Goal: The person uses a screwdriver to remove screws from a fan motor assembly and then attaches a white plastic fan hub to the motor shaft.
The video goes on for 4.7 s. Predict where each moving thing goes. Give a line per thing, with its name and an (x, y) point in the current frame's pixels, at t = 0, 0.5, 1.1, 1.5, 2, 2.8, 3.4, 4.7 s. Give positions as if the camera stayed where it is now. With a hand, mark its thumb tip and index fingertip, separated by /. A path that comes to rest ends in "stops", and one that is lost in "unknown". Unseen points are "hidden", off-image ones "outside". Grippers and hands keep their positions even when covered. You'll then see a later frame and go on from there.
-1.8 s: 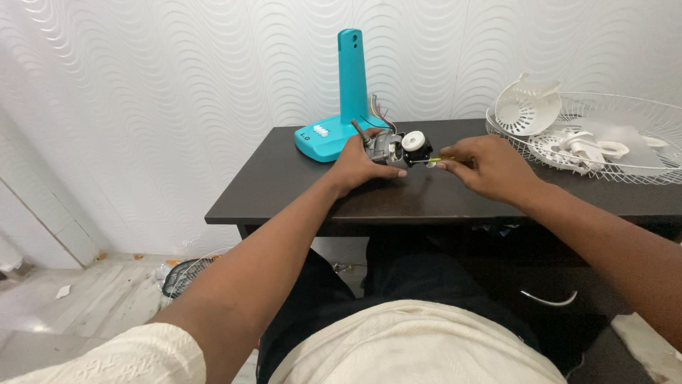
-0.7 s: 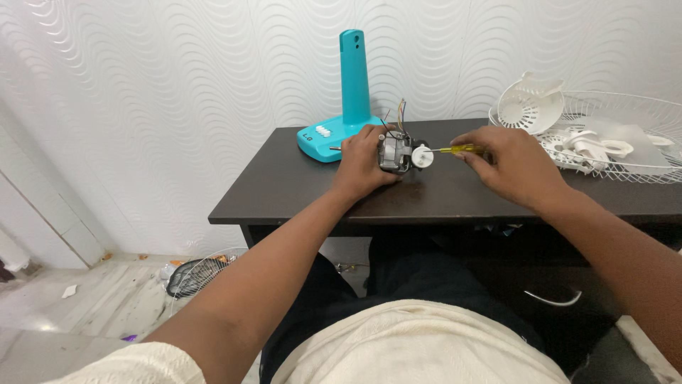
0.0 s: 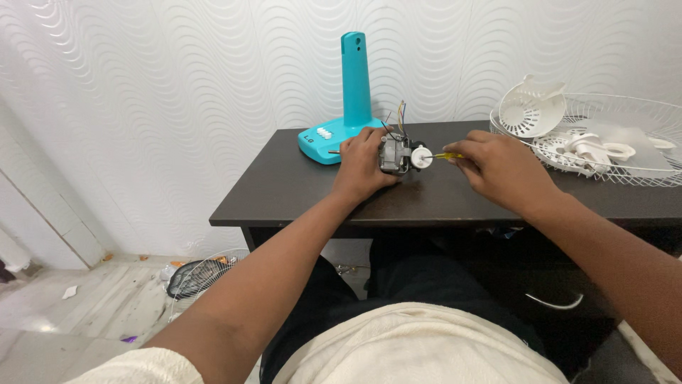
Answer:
grey metal fan motor: (394, 155) (395, 157) (395, 156) (395, 155) (395, 156) (397, 158) (396, 150) (412, 159)
yellow screwdriver: (451, 156) (440, 157) (435, 157) (453, 150) (449, 153) (452, 163) (486, 171) (508, 179)
left hand: (399, 181)/(392, 129) (394, 179)/(390, 130) (392, 180)/(389, 130) (391, 180)/(386, 132) (392, 180)/(387, 131) (390, 170)/(394, 131) (408, 174)/(392, 125) (373, 135)/(378, 140)
right hand: (454, 165)/(447, 152) (445, 167)/(441, 154) (441, 159)/(447, 160) (449, 154)/(455, 152) (442, 159)/(451, 153) (437, 166)/(448, 164) (479, 178)/(492, 165) (438, 157)/(444, 139)

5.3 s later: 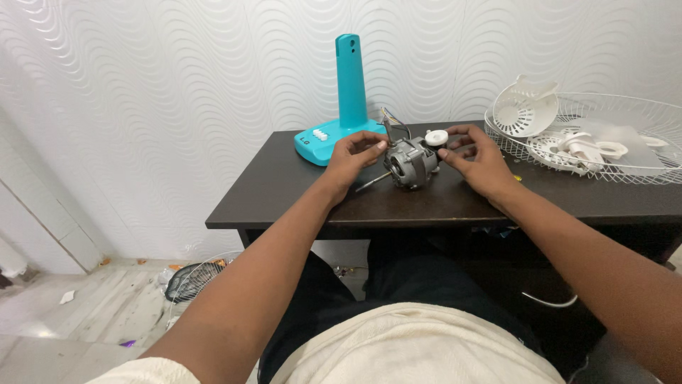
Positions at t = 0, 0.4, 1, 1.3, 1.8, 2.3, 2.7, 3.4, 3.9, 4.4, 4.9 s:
grey metal fan motor: (411, 162) (416, 165) (411, 160) (404, 161) (400, 159) (405, 156) (393, 156) (385, 158) stops
white cup-shaped motor cover: (525, 108) (525, 108) (525, 108) (525, 108) (525, 108) (525, 108) (525, 108) (525, 108) (520, 75) (469, 104) (541, 98)
left hand: (385, 144)/(388, 141) (401, 164)/(403, 144) (402, 168)/(395, 150) (386, 142)/(381, 122) (378, 143)/(372, 137) (380, 139)/(368, 128) (393, 177)/(386, 140) (388, 169)/(377, 149) (388, 164)/(375, 148) (375, 143)/(361, 138) (380, 151)/(361, 138)
right hand: (439, 155)/(443, 133) (440, 155)/(435, 133) (441, 144)/(431, 133) (428, 136)/(435, 131) (383, 171)/(413, 151) (405, 177)/(413, 139) (402, 187)/(402, 131) (542, 108)/(557, 98) (572, 78)/(580, 70) (501, 117)/(499, 116) (587, 113)/(611, 101)

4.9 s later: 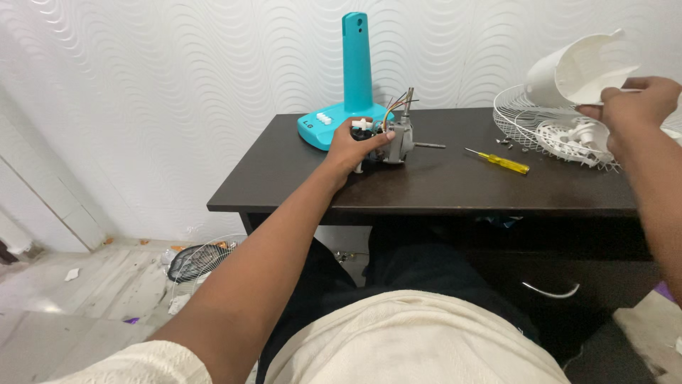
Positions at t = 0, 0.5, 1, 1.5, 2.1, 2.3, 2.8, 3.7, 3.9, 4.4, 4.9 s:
grey metal fan motor: (393, 143) (394, 142) (395, 142) (397, 141) (389, 142) (383, 131) (360, 113) (384, 116) (384, 117) (374, 132) (368, 143)
white cup-shaped motor cover: (575, 73) (544, 102) stops
white perforated plastic hub disc: (570, 140) (570, 140) (573, 137) (584, 120) (597, 77) (538, 95) (439, 156) (410, 165) stops
left hand: (391, 135)/(370, 122) (394, 140)/(371, 122) (395, 139)/(372, 121) (396, 139)/(372, 122) (387, 137)/(369, 125) (376, 125)/(368, 120) (339, 107)/(351, 111) (379, 127)/(367, 107) (382, 138)/(374, 106) (364, 123)/(374, 139) (354, 111)/(374, 147)
right hand: (612, 96)/(639, 84) (605, 102)/(639, 74) (566, 146)/(572, 137) (585, 123)/(599, 114) (640, 66)/(637, 61) (564, 84)/(557, 77) (454, 120)/(451, 119) (389, 130)/(402, 108) (390, 133)/(401, 105) (387, 138)/(390, 111) (376, 175)/(379, 120)

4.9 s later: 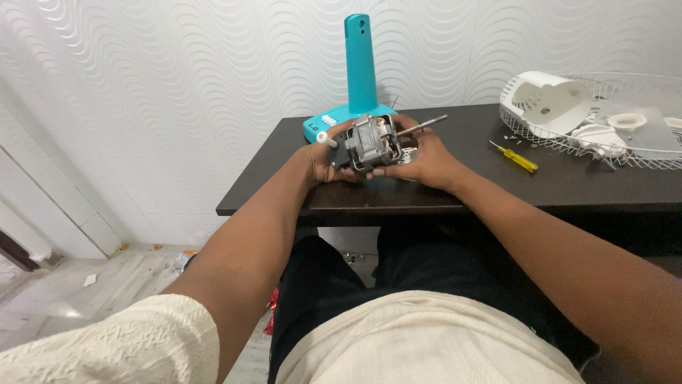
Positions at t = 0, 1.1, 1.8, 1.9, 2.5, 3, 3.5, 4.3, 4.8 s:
grey metal fan motor: (372, 143) (383, 130) (367, 122) (367, 124) (373, 130) (379, 132) (379, 135) (376, 136) (386, 144)
white perforated plastic hub disc: (408, 157) (408, 157) (445, 132) (451, 127) (444, 108) (418, 115) (407, 122) (396, 122) (387, 115)
left hand: (357, 113)/(377, 148) (375, 134)/(371, 126) (355, 118)/(357, 119) (356, 119)/(357, 119) (363, 127)/(361, 126) (369, 130)/(366, 127) (377, 151)/(374, 126) (377, 141)/(360, 99) (383, 156)/(360, 111)
right hand: (380, 174)/(382, 120) (389, 168)/(403, 127) (436, 134)/(451, 121) (445, 124)/(456, 117) (473, 90)/(435, 104) (425, 120)/(430, 94) (404, 150)/(410, 97) (393, 143)/(394, 100) (394, 150)/(374, 95)

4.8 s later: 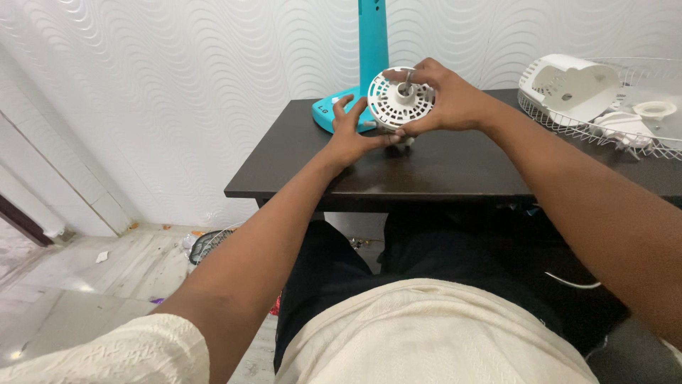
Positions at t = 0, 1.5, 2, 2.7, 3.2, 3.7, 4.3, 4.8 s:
small metal screw: hidden hidden hidden hidden hidden (447, 100) (430, 102) (431, 104)
left hand: (393, 143)/(370, 95) (404, 144)/(388, 80) (405, 142)/(390, 84) (404, 138)/(381, 78) (404, 139)/(382, 78) (403, 139)/(383, 78) (406, 142)/(386, 81) (405, 141)/(385, 83)
right hand: (406, 137)/(386, 77) (408, 151)/(402, 77) (431, 145)/(421, 63) (543, 133)/(537, 116) (512, 120)/(521, 108) (459, 93)/(449, 106) (437, 98)/(434, 102) (437, 102)/(437, 104)

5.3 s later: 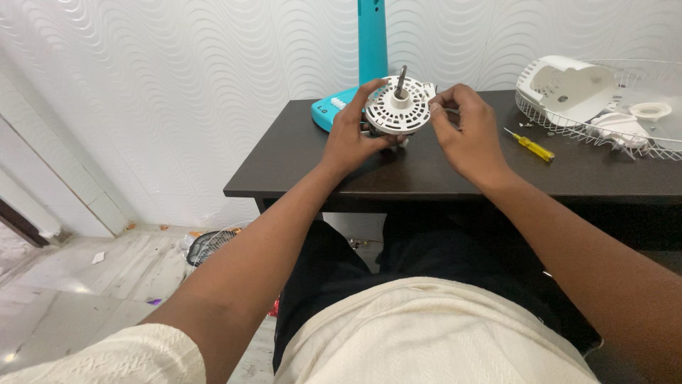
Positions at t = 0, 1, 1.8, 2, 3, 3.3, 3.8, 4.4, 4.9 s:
right hand: (434, 105)/(438, 106) (424, 114)/(434, 107) (398, 148)/(407, 146) (400, 147)/(407, 144) (397, 140)/(402, 130) (395, 139)/(401, 133) (427, 119)/(437, 112) (422, 122)/(432, 114) (428, 104)/(434, 100)

